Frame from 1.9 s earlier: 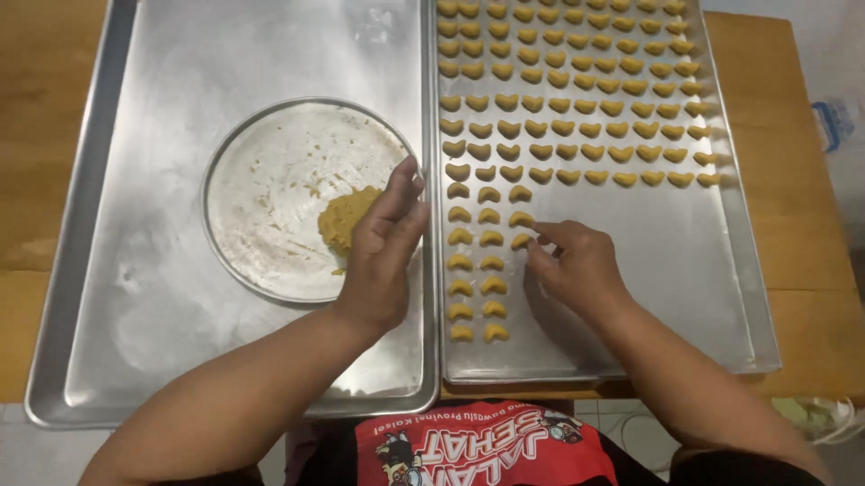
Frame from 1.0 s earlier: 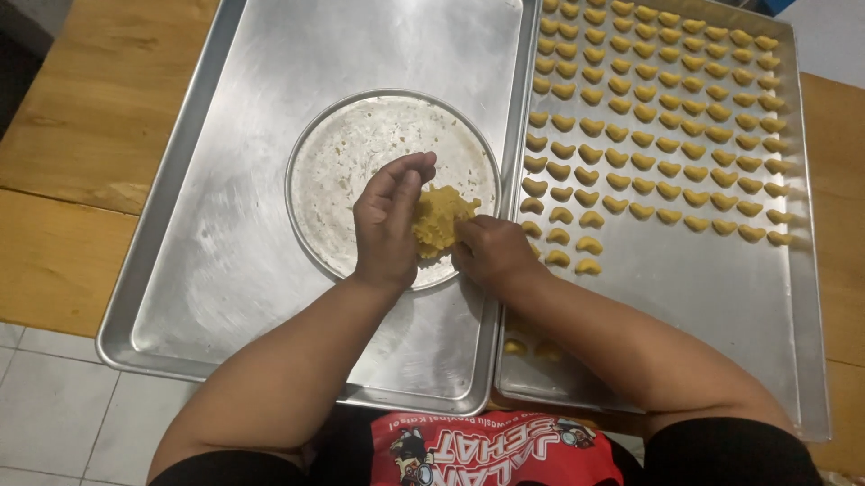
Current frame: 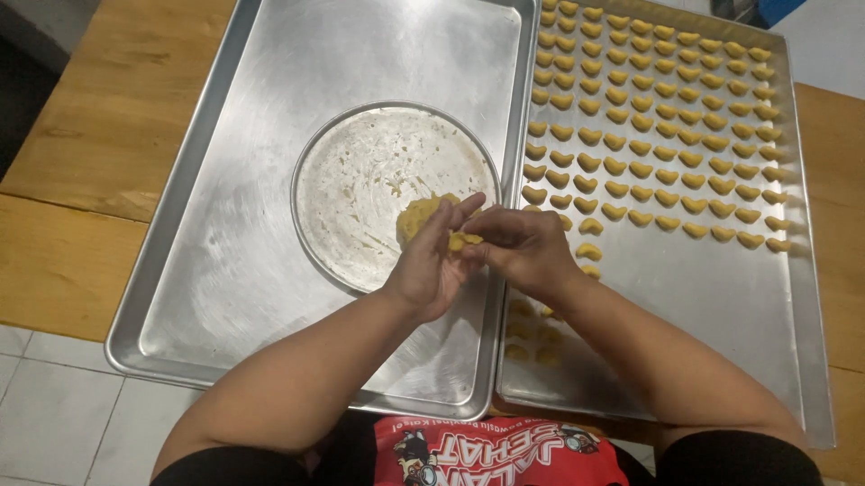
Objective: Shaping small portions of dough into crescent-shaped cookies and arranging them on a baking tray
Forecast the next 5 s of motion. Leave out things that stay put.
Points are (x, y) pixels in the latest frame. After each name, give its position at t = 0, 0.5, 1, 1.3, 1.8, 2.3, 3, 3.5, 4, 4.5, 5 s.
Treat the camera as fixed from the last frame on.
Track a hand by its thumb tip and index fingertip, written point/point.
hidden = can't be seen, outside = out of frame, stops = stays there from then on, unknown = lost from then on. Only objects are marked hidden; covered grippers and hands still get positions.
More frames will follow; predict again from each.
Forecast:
left hand: (444, 203)/(474, 198) (455, 203)/(491, 237) (456, 207)/(473, 231) (429, 198)/(490, 206) (499, 194)/(588, 228) (559, 231)/(652, 220) (559, 217)/(627, 221) (589, 203)/(655, 211) (577, 215)/(647, 233) (611, 254)/(637, 219) (629, 318)/(635, 238)
right hand: (461, 248)/(458, 228) (471, 244)/(472, 230) (470, 212)/(468, 203) (499, 220)/(485, 186) (506, 377)/(506, 239) (567, 342)/(617, 229) (581, 290)/(652, 200) (564, 325)/(643, 224) (552, 340)/(629, 240) (568, 323)/(653, 225) (576, 343)/(663, 237)

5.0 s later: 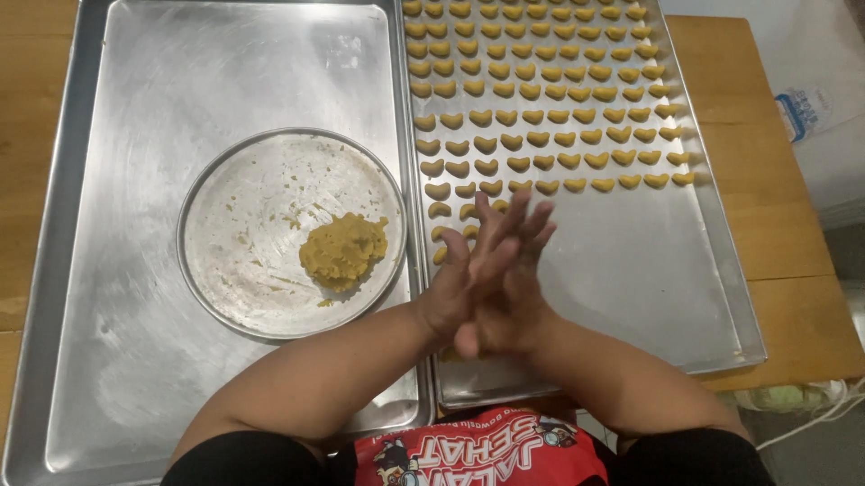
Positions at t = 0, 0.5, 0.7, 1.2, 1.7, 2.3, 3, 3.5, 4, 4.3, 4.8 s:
small yellow dough piece: hidden hidden hidden (477, 285) (478, 265) (500, 289) (519, 273) (510, 280) stops
left hand: (532, 303)/(525, 219) (475, 251)/(543, 223) (439, 215)/(514, 192) (437, 226)/(514, 192) (417, 208)/(504, 203) (477, 241)/(488, 200) (472, 224)/(460, 187) (487, 227)/(464, 193) (490, 230)/(467, 195) (427, 227)/(401, 180) (239, 224)/(247, 189)
right hand: (466, 352)/(512, 227) (461, 353)/(509, 231) (480, 311)/(520, 204) (465, 331)/(509, 218) (493, 273)/(503, 240) (493, 297)/(495, 280) (522, 280)/(524, 263) (517, 282)/(518, 271) (527, 265)/(526, 253) (525, 268)/(523, 249) (388, 268)/(374, 254)

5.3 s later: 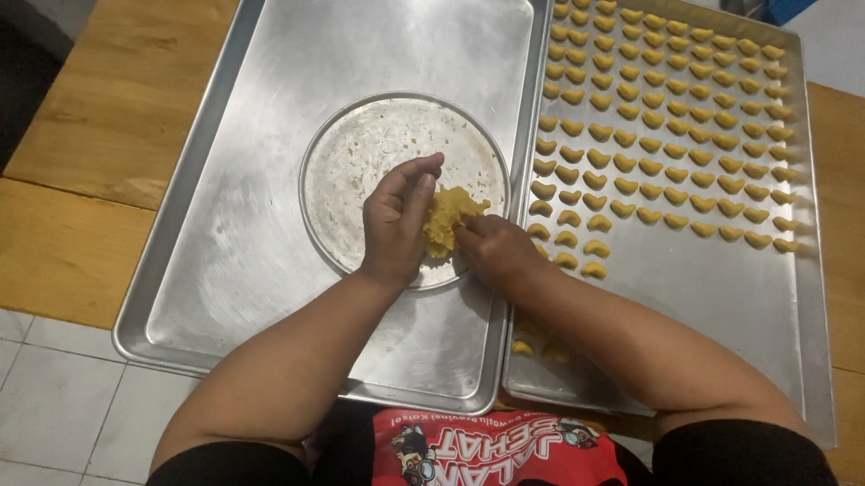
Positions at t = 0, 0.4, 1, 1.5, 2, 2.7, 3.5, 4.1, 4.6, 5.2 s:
small yellow dough piece: hidden (490, 214) (472, 232) (476, 236) (449, 249) hidden hidden hidden hidden hidden
left hand: (425, 177)/(436, 159) (436, 186)/(447, 168) (439, 188)/(452, 172) (434, 194)/(465, 171) (421, 188)/(492, 192) (407, 162)/(409, 143) (458, 185)/(547, 190) (551, 304)/(652, 215) (573, 206)/(680, 233) (586, 220)/(675, 224)
right hand: (461, 242)/(457, 234) (484, 232)/(486, 219) (470, 248)/(475, 225) (476, 240)/(475, 222) (461, 250)/(456, 234) (469, 200)/(461, 188) (491, 356)/(487, 217) (582, 294)/(631, 202) (582, 296)/(658, 206) (574, 313)/(658, 212)

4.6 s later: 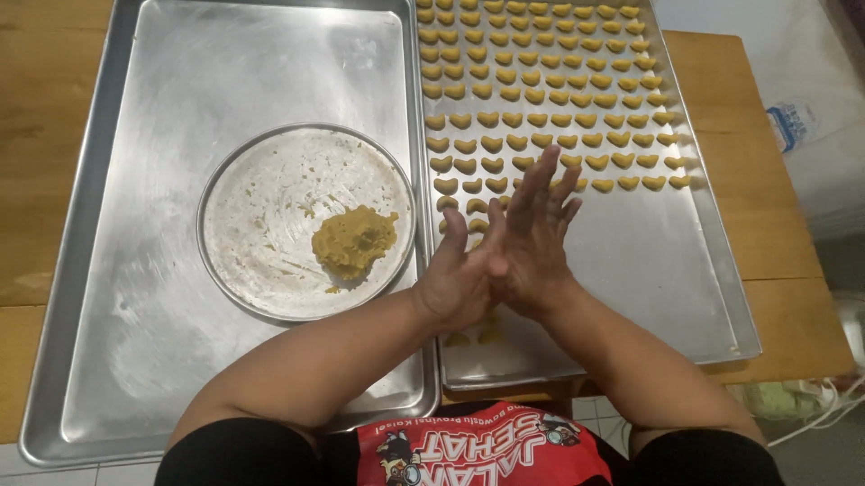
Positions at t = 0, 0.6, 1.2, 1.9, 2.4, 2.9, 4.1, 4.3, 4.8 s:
small yellow dough piece: hidden hidden hidden (485, 261) (487, 263) (484, 268) (519, 291) stops
left hand: (434, 200)/(542, 201) (443, 211)/(535, 194) (445, 219)/(534, 181) (443, 219)/(508, 183) (428, 212)/(511, 205) (426, 205)/(495, 198) (463, 211)/(459, 180) stops
right hand: (473, 282)/(515, 180) (464, 300)/(511, 186) (450, 342)/(476, 223) (484, 263)/(540, 165) (518, 249)/(568, 143) (479, 278)/(483, 252) (524, 295)/(528, 285) stops

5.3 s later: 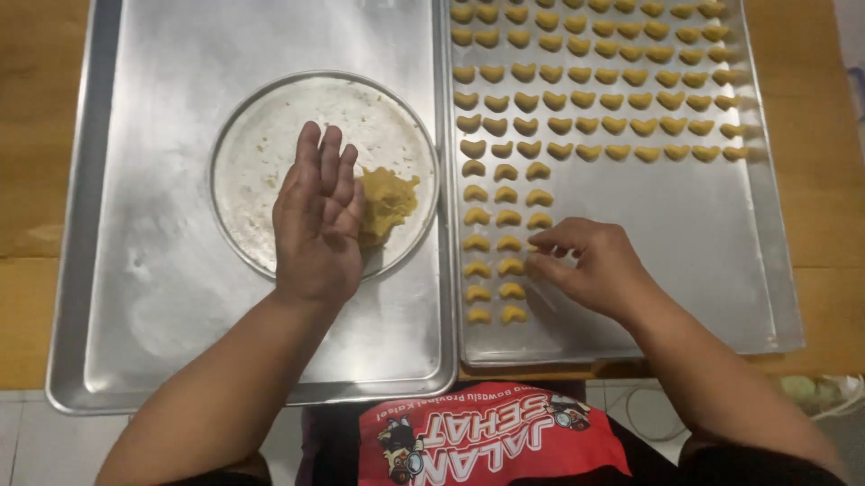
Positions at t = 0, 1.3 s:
left hand: (313, 173)/(310, 131) (315, 174)/(371, 151)
right hand: (529, 258)/(528, 239) (397, 229)/(371, 204)

